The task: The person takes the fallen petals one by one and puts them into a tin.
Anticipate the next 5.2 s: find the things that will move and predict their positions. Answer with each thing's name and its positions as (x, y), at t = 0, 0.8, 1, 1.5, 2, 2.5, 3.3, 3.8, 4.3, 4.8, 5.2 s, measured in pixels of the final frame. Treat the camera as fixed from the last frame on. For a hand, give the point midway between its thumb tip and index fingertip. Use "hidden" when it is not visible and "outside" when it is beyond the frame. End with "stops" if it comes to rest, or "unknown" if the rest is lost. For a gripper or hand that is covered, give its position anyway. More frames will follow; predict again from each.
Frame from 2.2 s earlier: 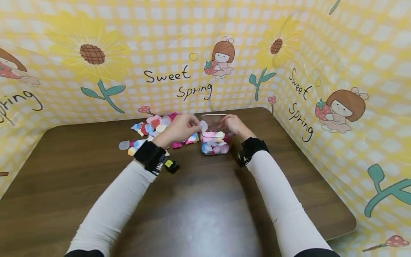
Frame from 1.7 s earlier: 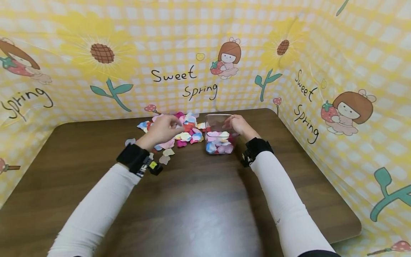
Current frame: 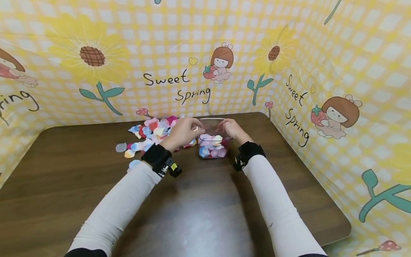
blue and white petal: (134, 163) (134, 163) (139, 165) (170, 131) (208, 143) hidden hidden hidden hidden hidden hidden
pale lilac petal: (130, 170) (130, 170) (130, 170) (130, 170) (130, 170) (130, 170) (158, 133) (208, 135) hidden hidden hidden
cream petal: (160, 156) (160, 156) (160, 156) (160, 156) (160, 156) (160, 156) (160, 156) (160, 156) (160, 156) (163, 148) (209, 130)
left hand: (198, 130) (128, 163) (130, 163) (166, 133) (197, 129) (145, 148) (153, 141) (196, 130) (157, 149) (161, 151) (198, 130)

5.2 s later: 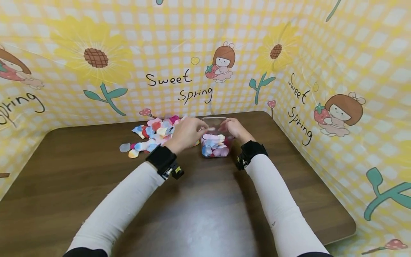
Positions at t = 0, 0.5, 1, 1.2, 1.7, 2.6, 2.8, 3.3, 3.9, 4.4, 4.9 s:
pale lilac petal: (160, 165) (160, 165) (178, 150) (204, 131) hidden hidden hidden hidden hidden hidden hidden
pale pink-blue petal: hidden hidden hidden hidden hidden (142, 141) (166, 123) (208, 136) hidden hidden hidden
light blue petal: hidden hidden hidden hidden hidden hidden hidden hidden (148, 147) (185, 123) hidden
left hand: (201, 130) (164, 149) (172, 149) (195, 133) (175, 128) (142, 138) (165, 127) (194, 129) (147, 148) (174, 129) (190, 129)

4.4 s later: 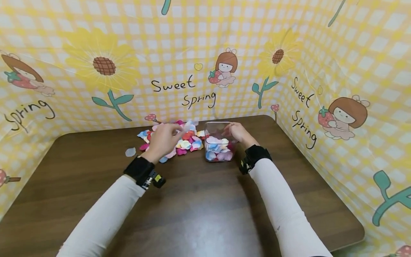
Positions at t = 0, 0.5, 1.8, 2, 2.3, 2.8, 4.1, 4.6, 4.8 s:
blue and white petal: (163, 159) hidden (161, 155) (176, 137) (214, 134) (213, 141) hidden hidden hidden
light pink petal: (170, 153) (170, 153) (170, 153) (170, 153) (170, 153) (170, 153) (198, 132) hidden hidden
left hand: (179, 133) (194, 133) (156, 158) (170, 143) (205, 135) (173, 141) (191, 136) (183, 136) (157, 144)

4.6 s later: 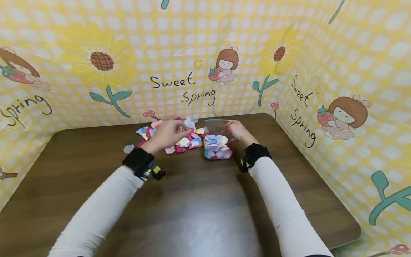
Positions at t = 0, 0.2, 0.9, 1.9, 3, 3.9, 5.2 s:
salmon petal: (152, 153) (152, 153) (152, 147) (223, 143) (223, 143) hidden hidden
white and yellow petal: (137, 158) (137, 158) (137, 158) (137, 158) (164, 139) hidden hidden
left hand: (183, 133) (156, 142) (147, 145) (157, 136) (158, 142) (143, 144) (186, 131)

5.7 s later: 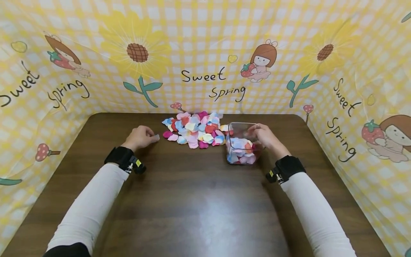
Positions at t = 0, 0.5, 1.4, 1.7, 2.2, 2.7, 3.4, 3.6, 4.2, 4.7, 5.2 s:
gray-blue petal: (155, 138) (157, 141) (237, 140) hidden hidden hidden hidden hidden hidden hidden hidden
pink and white petal: (173, 137) (173, 137) (173, 137) (173, 136) (173, 135) (231, 130) (244, 143) hidden hidden hidden hidden
magenta petal: (167, 134) (167, 134) (167, 134) (167, 134) (167, 134) (167, 134) (166, 134) (165, 133) (218, 123) (234, 143) (234, 143)
left hand: (151, 136) (151, 138) (225, 132) (185, 129) (169, 137) (222, 132) (168, 132) (162, 137) (214, 129) (201, 129) (178, 142)

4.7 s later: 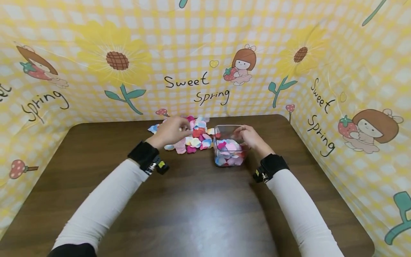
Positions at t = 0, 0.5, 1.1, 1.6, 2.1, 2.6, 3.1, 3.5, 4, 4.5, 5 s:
light blue petal: (169, 147) (173, 148) (201, 126) hidden hidden hidden hidden hidden hidden hidden hidden
white and yellow petal: hidden hidden (173, 150) (173, 150) (173, 149) (175, 130) (230, 139) hidden hidden hidden hidden
pale peach petal: hidden hidden hidden hidden hidden hidden hidden hidden (167, 138) (217, 136) hidden
left hand: (187, 133) (165, 148) (194, 134) (182, 139) (165, 150) (170, 137) (205, 131) (167, 138) (164, 139) (210, 136) (171, 129)

